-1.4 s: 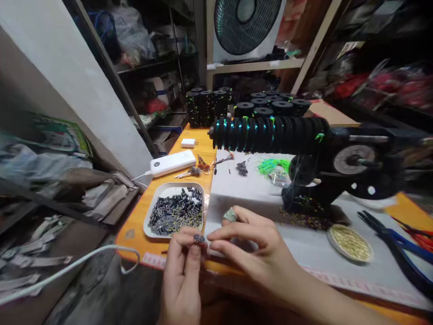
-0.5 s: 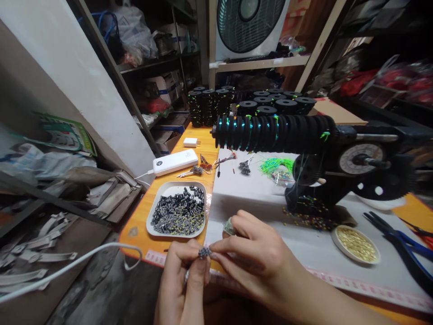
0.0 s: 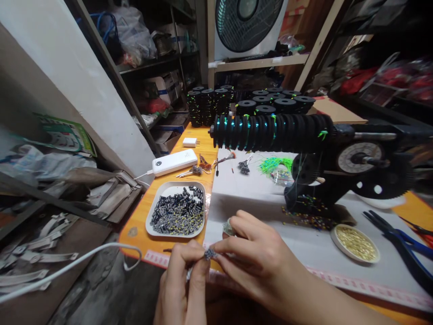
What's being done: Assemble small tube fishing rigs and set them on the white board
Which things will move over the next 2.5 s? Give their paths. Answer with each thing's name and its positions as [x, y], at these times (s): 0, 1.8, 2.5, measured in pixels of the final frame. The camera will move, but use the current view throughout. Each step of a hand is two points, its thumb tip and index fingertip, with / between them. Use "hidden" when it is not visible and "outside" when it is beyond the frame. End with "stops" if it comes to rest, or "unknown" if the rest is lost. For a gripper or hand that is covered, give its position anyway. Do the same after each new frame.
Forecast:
grey stopper bead bundle on wire holder: [209, 255] hidden [198, 248]
right hand: [217, 255]/[215, 259] [220, 266]/[216, 274] [227, 251]/[217, 260]

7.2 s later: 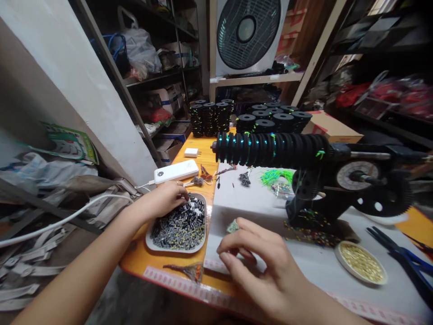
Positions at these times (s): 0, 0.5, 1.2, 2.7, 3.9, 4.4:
grey stopper bead bundle on wire holder: [160, 270] [185, 232] [194, 253] [191, 273] [183, 256] [205, 260]
small black tube rig: hidden [202, 243] [208, 266] hidden [232, 195] [232, 195]
left hand: [193, 199]/[191, 198] [201, 239]/[197, 241] [209, 265]/[207, 260] [207, 280]/[204, 287] [188, 260]/[196, 276] [215, 265]/[214, 274]
right hand: [228, 252]/[223, 265] [227, 258]/[223, 269] [233, 266]/[224, 270] [227, 262]/[217, 267] [217, 272]/[211, 286] [215, 261]/[212, 273]

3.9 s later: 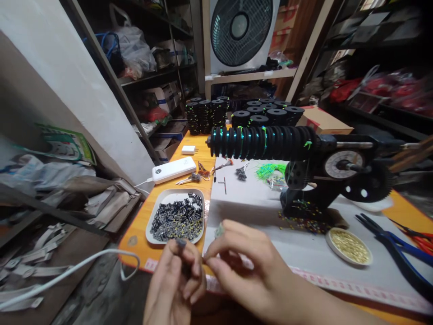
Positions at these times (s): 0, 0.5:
grey stopper bead bundle on wire holder: [181, 246] [202, 249]
left hand: [185, 249]/[193, 264] [211, 252]/[211, 262]
right hand: [213, 258]/[208, 271] [211, 248]/[209, 259]

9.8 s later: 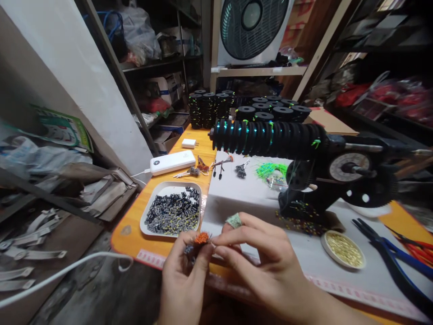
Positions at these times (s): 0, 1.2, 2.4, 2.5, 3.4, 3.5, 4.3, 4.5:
grey stopper bead bundle on wire holder: [189, 252] [160, 264] [165, 263] [175, 254] [197, 249] [190, 253] [176, 257] [185, 258]
orange stopper bead bundle on wire holder: [201, 239] [172, 252] [178, 247] [185, 250] hidden hidden hidden hidden
left hand: [214, 241]/[208, 241] [192, 251]/[189, 269] [176, 251]/[179, 256] [180, 252]/[186, 245] [206, 254]/[208, 261] [203, 256]/[201, 266] [188, 264]/[190, 282] [196, 262]/[199, 273]
right hand: [220, 246]/[212, 249] [223, 244]/[214, 253] [222, 252]/[220, 265] [217, 254]/[212, 264] [213, 252]/[205, 259] [215, 253]/[208, 262] [211, 268]/[199, 268] [210, 275]/[196, 264]

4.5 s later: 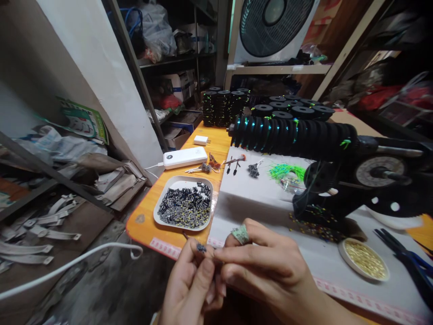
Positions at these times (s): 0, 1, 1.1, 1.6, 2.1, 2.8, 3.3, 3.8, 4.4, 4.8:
grey stopper bead bundle on wire holder: [201, 248] hidden hidden hidden [193, 239] [187, 245] [187, 246] [187, 246] [194, 262] [180, 249]
small brass swivel: hidden hidden hidden [193, 212] [224, 252] [219, 252] [220, 252] [218, 252] hidden hidden
left hand: [214, 253]/[212, 264] [171, 219]/[174, 223] [178, 220]/[181, 224] [189, 217]/[191, 222] [225, 249]/[214, 262] [221, 252]/[210, 264] [223, 251]/[212, 267] [221, 253]/[210, 265] [222, 257]/[222, 275] [206, 261]/[204, 269]
right hand: [227, 266]/[213, 255] [234, 249]/[229, 258] [234, 249]/[229, 258] [234, 244]/[226, 250] [242, 256]/[244, 266] [238, 257]/[237, 270] [238, 260]/[239, 273] [240, 260]/[236, 272] [232, 254]/[225, 257] [233, 260]/[226, 270]

